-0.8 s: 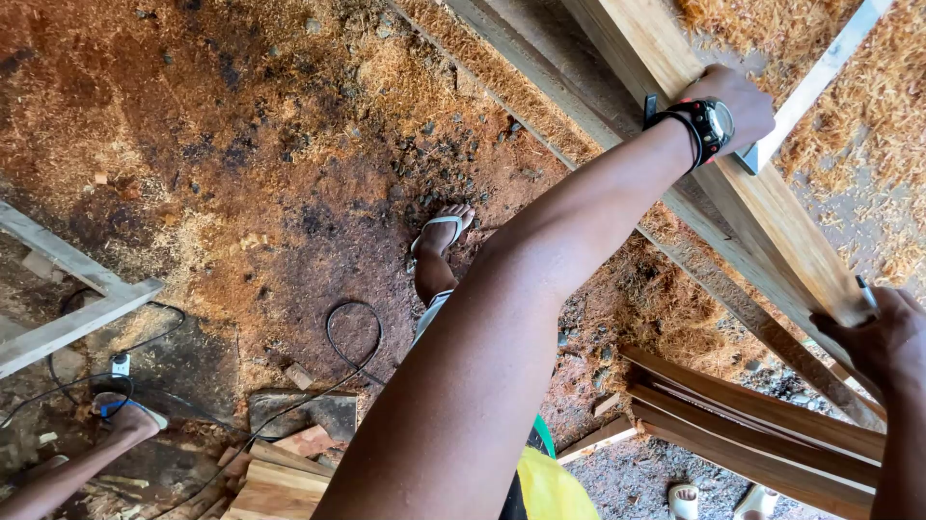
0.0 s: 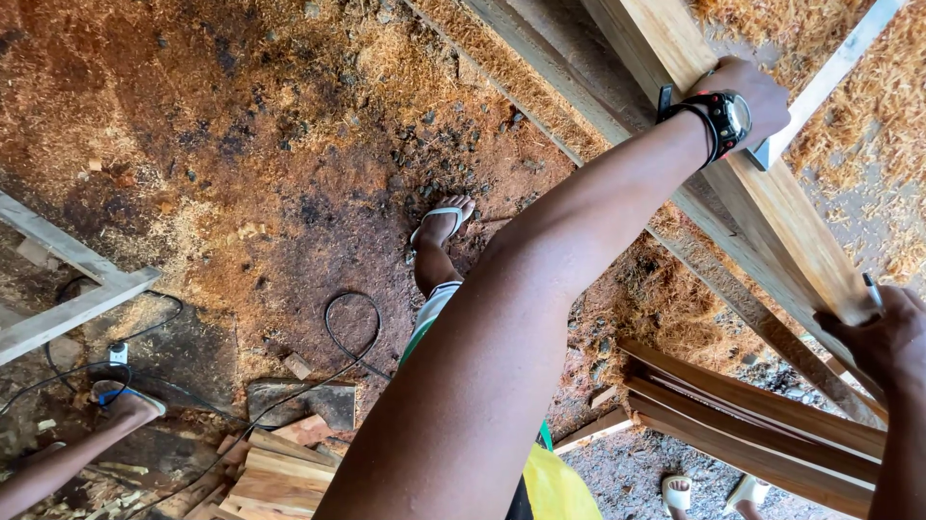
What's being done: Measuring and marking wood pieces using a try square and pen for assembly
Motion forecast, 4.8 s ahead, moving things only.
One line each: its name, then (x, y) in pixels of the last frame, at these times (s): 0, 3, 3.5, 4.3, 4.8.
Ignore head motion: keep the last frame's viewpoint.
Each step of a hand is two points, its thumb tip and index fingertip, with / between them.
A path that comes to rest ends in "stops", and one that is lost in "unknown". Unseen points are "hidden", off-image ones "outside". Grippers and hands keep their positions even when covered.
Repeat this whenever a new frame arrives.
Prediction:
metal try square: (805, 104) (670, 107) (653, 102) (711, 106) outside
pen: (872, 290) hidden hidden (620, 433) (568, 435)
long curved wooden plank: (738, 152) (677, 171) stops
left hand: (743, 108)/(740, 121) (646, 135)/(670, 91) (641, 129)/(638, 81) (643, 138)/(685, 109) outside

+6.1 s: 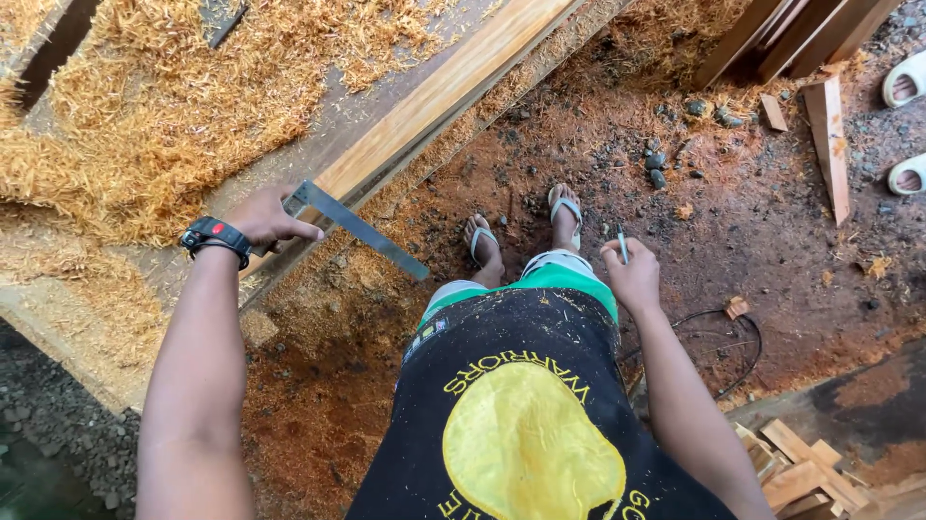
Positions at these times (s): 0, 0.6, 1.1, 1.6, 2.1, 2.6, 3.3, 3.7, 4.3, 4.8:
metal try square: (352, 222) (346, 219) (344, 217) (404, 138) (418, 129) (419, 126) (416, 124) (417, 125) (461, 90) (465, 92)
pen: (624, 247) (580, 54) (571, 17) (510, 149) (490, 159) (479, 151) (476, 149) (478, 151) (520, 156) (523, 143)
left hand: (318, 223)/(309, 196) (321, 231)/(312, 195) (321, 228)/(293, 182) (387, 154)/(388, 152) (399, 148)/(400, 139) (397, 146)/(398, 140) (396, 145)/(398, 136) (395, 147)/(396, 137) (434, 108)/(435, 101) (438, 112)/(433, 100)
right hand: (605, 248)/(606, 245) (548, 32)/(532, 64) (526, 4)/(534, 27) (527, 128)/(496, 139) (475, 142)/(476, 136) (457, 131)/(462, 130) (454, 127)/(456, 126) (456, 129)/(458, 127) (504, 133)/(505, 132) (512, 120)/(509, 121)

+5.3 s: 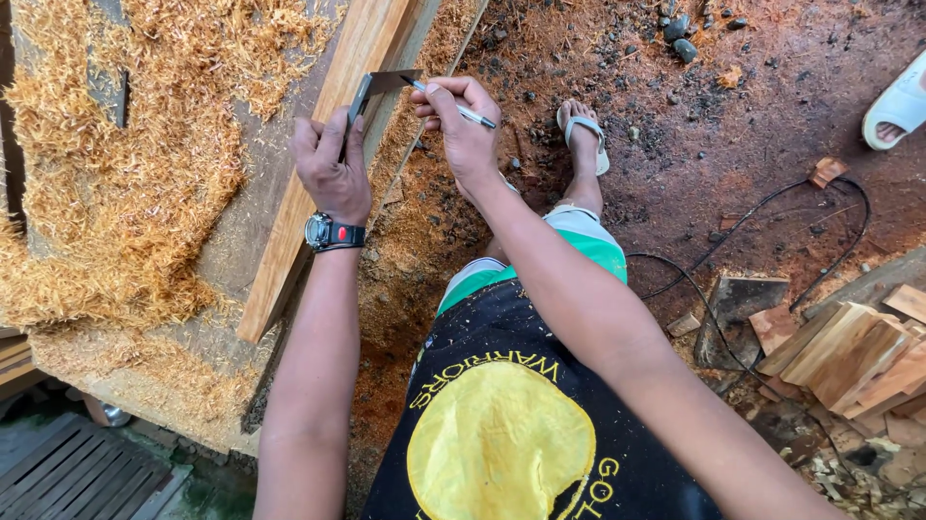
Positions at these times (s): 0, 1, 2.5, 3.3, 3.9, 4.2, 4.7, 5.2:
metal try square: (378, 82) (377, 85) (379, 259) (315, 290) (294, 292) (355, 197) outside outside
pen: (457, 107) (454, 104) hidden hidden hidden outside outside outside
long curved wooden plank: (362, 51) (362, 51) (387, 5) (397, 19) (398, 9) outside outside outside
left hand: (357, 120)/(346, 107) (359, 122)/(351, 110) (350, 286)/(360, 279) (251, 291)/(289, 278) (314, 293)/(318, 307) (325, 225)/(338, 229) outside outside
right hand: (430, 87)/(428, 84) (425, 82)/(424, 81) outside outside outside outside outside outside

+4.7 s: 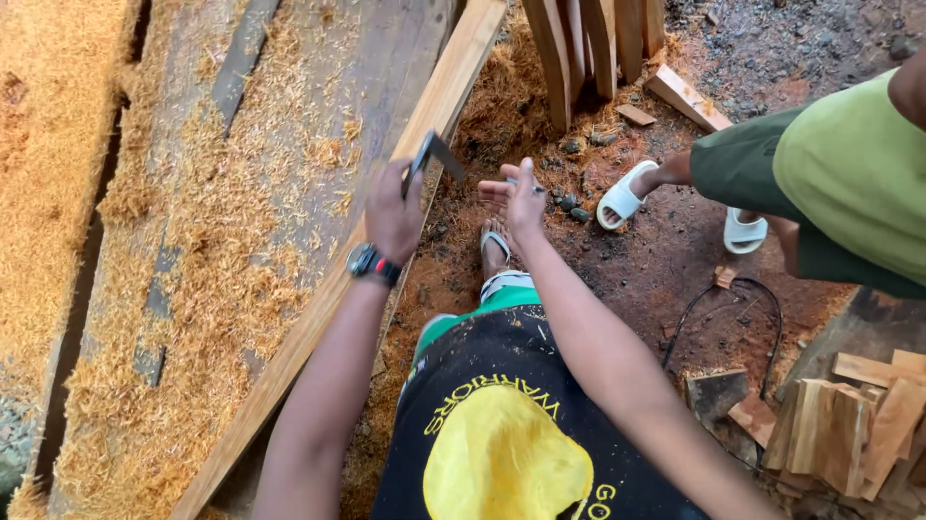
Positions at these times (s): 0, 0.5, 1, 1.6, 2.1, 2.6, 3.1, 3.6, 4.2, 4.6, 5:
metal try square: (434, 146) (486, 42) (495, 30) (492, 29) (493, 26) (493, 26) (492, 27) (496, 34) (562, 152) (589, 158) (483, 182)
pen: (524, 185) (549, 134) (555, 72) (544, 58) (541, 52) (537, 49) (533, 41) (572, 36) (601, 187) (620, 202) (529, 202)
long curved wooden plank: (362, 238) (362, 238) (362, 238) (362, 238) (362, 238) (362, 238) (362, 238) (362, 238) (375, 258) (297, 260) (189, 336)
left hand: (421, 177)/(417, 166) (474, 64)/(470, 50) (482, 53)/(479, 38) (479, 53)/(474, 40) (479, 51)/(475, 38) (479, 50)/(475, 37) (479, 52)/(476, 39) (480, 61)/(477, 53) (402, 243)/(367, 221) (331, 248)/(292, 232) (260, 246)/(211, 233)
right hand: (533, 159)/(503, 167) (531, 119)/(531, 114) (554, 56)/(537, 58) (540, 42)/(526, 43) (535, 37)/(522, 37) (532, 34)/(520, 34) (527, 26)/(514, 29) (561, 19)/(548, 16) (573, 187)/(582, 177) (590, 196)/(604, 192) (495, 216)/(511, 196)

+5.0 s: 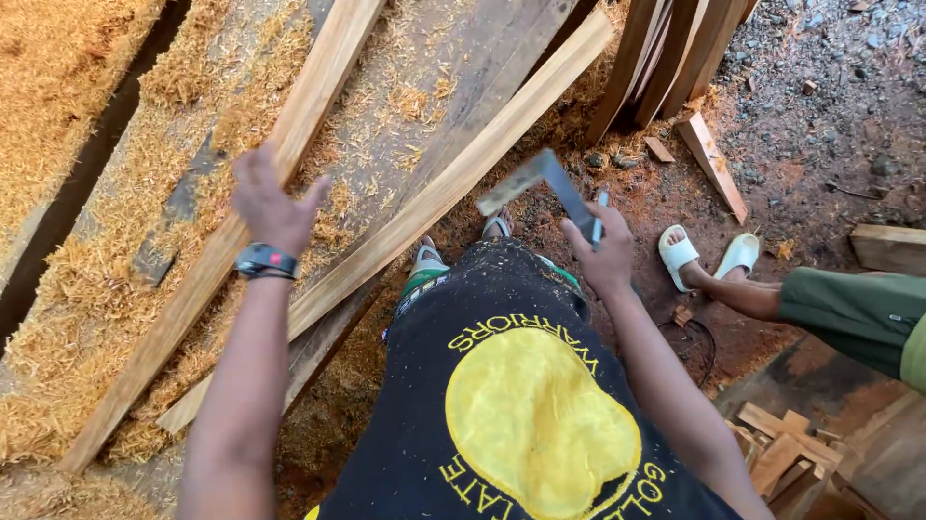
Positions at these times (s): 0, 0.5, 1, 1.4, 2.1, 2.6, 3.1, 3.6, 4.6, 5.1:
metal try square: (561, 185) (307, 157) (416, 182) (417, 171) (410, 164) (417, 163) (419, 162) (418, 162) stops
pen: (599, 218) (488, 157) (607, 202) (634, 262) (643, 228) (636, 239) (634, 233) (619, 225) (483, 188) (488, 207)
left hand: (328, 180)/(281, 151) (370, 235)/(343, 200) (457, 253)/(458, 236) (466, 249)/(468, 230) (454, 231)/(454, 208) (458, 228)/(457, 206) (458, 227)/(459, 205) (458, 226)/(459, 206) (452, 227)/(455, 205) (451, 230)/(455, 208)
right hand: (563, 221)/(581, 207) (461, 168)/(464, 154) (588, 210)/(590, 189) (621, 260)/(621, 245) (632, 223)/(624, 214) (626, 234)/(618, 227) (625, 227)/(614, 222) (608, 204)/(585, 197) (475, 188)/(457, 179) (477, 206)/(469, 209)

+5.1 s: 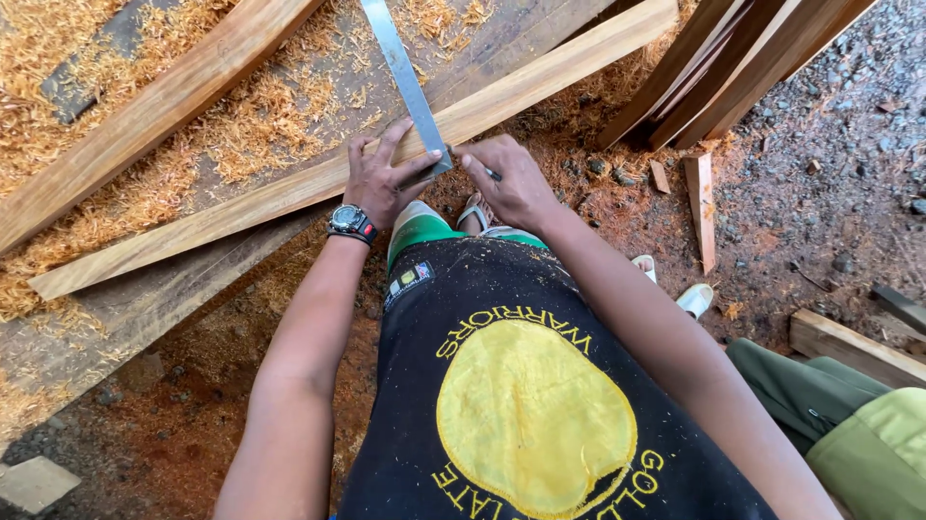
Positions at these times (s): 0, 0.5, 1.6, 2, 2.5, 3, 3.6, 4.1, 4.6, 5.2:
metal try square: (409, 90) (351, 125) (371, 88) (366, 89) (367, 91) (368, 97) (387, 133) (376, 87) (451, 103) outside
pen: (479, 165) (544, 145) (355, 130) (354, 136) (355, 147) (354, 148) (337, 133) (379, 216) (498, 74) outside
left hand: (431, 179)/(442, 154) (378, 202)/(373, 193) (428, 164)/(432, 151) (421, 168)/(429, 155) (422, 168)/(427, 155) (418, 172)/(425, 158) (419, 175)/(436, 163) (432, 169)/(430, 155) (444, 170)/(453, 169) (412, 244)/(413, 239)
right hand: (468, 159)/(457, 159) (502, 144)/(516, 140) (347, 163)/(361, 163) (349, 173)/(364, 171) (350, 181)/(366, 176) (354, 182)/(370, 176) (339, 157)/(363, 150) (385, 230)/(395, 221) (471, 95)/(441, 77) outside

